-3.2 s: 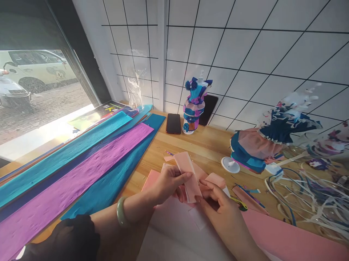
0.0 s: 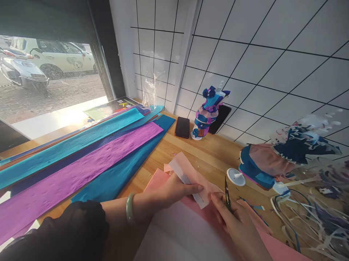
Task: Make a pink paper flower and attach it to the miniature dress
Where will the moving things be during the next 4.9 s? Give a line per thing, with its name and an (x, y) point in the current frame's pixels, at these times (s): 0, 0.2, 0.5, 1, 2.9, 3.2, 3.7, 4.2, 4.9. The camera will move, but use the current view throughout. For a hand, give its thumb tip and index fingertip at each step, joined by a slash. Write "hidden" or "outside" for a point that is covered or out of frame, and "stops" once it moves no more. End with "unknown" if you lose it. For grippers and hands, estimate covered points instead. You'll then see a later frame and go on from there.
black and yellow thread snips: (228, 199) (224, 195) (220, 198) (217, 203) hidden (213, 200) stops
left hand: (202, 187)/(205, 187) (199, 182)/(201, 183) (199, 181)/(197, 181) (198, 184)/(198, 184) (199, 185)/(201, 184) (200, 186)/(203, 184) (202, 190)/(206, 188) (202, 190)/(204, 188) (205, 193)/(205, 193)
right hand: (212, 195)/(224, 218) (214, 193)/(224, 216) (224, 196)/(214, 193) (222, 218)/(212, 200) unknown

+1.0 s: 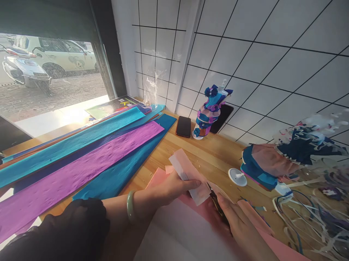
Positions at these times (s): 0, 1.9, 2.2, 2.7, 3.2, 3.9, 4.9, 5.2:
short pink paper strip: (193, 174) (193, 174) (194, 175) (196, 178) (196, 178) (197, 181) (200, 184) (201, 184)
short white paper strip: (186, 179) (185, 178) (186, 179) (187, 183) (187, 183) (188, 185) (191, 189) (191, 189)
black and yellow thread snips: (218, 203) hidden (214, 200) (213, 200) (213, 200) (213, 200) (213, 199) (212, 197)
left hand: (199, 183)/(199, 184) (200, 184)/(202, 183) (201, 185)/(204, 184) (203, 190)/(207, 188) (203, 190)/(205, 188) (206, 193)/(206, 193) (209, 200)/(211, 196) (209, 201)/(211, 197)

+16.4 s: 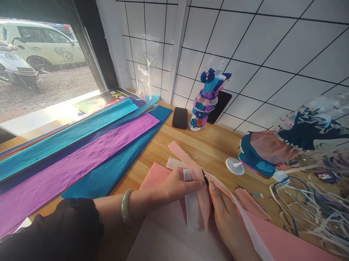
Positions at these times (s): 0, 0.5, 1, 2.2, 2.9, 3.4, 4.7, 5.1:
short pink paper strip: (203, 196) (205, 197) (205, 198) (221, 186) (196, 189) stops
short white paper strip: (192, 202) (193, 202) (193, 202) (195, 193) (187, 189) (186, 185) (190, 184) (189, 186)
black and yellow thread snips: (207, 182) (207, 182) hidden (217, 176) stops
left hand: (202, 182)/(205, 189) (204, 184)/(207, 189) (204, 183)/(208, 183) (191, 162)/(202, 173) (193, 168)/(204, 171) (192, 163)/(205, 165) (192, 169)/(200, 162) (197, 172)/(202, 163)

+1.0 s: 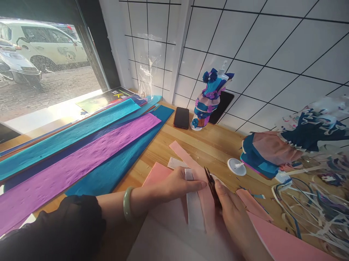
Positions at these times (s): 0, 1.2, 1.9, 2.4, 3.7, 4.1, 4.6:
short pink paper strip: (206, 198) (223, 186) (197, 188) (196, 187) (200, 187) (199, 187) (197, 187)
short white paper strip: (194, 202) (196, 193) (188, 189) (187, 184) (192, 184) (190, 185) (190, 187)
left hand: (206, 182)/(209, 184) (193, 161)/(204, 173) (195, 168)/(206, 171) (193, 163)/(207, 165) (194, 169)/(202, 162) (199, 172)/(204, 163) (198, 170)/(205, 163)

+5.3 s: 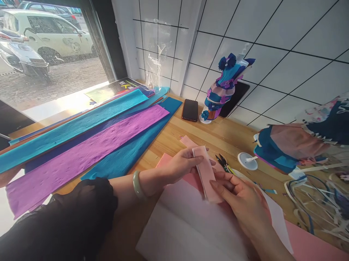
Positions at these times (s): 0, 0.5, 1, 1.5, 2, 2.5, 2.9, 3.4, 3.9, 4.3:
short pink paper strip: (207, 174) (204, 172) (204, 172) (207, 170) (205, 167) (204, 163) (204, 164) (204, 166) (207, 165) (209, 160)
short white paper strip: (200, 176) (198, 175) (198, 174) (201, 173) (199, 171) (198, 168) (197, 167) (197, 169) (200, 169) (202, 161)
left hand: (208, 158)/(212, 151) (205, 156)/(208, 148) (205, 155)/(207, 149) (213, 168)/(209, 174) (212, 164)/(207, 174) (207, 157)/(203, 169) (208, 159)/(202, 167) (209, 161)/(202, 167) (209, 157)/(207, 170) (215, 180)/(210, 182)
right hand: (213, 180)/(211, 174) (209, 186)/(206, 192) (206, 185)/(205, 190) (209, 185)/(204, 182) (210, 184)/(205, 176) (212, 188)/(213, 167) (210, 193)/(207, 189) (208, 194)/(205, 186) (209, 191)/(205, 190) (209, 188)/(206, 186)

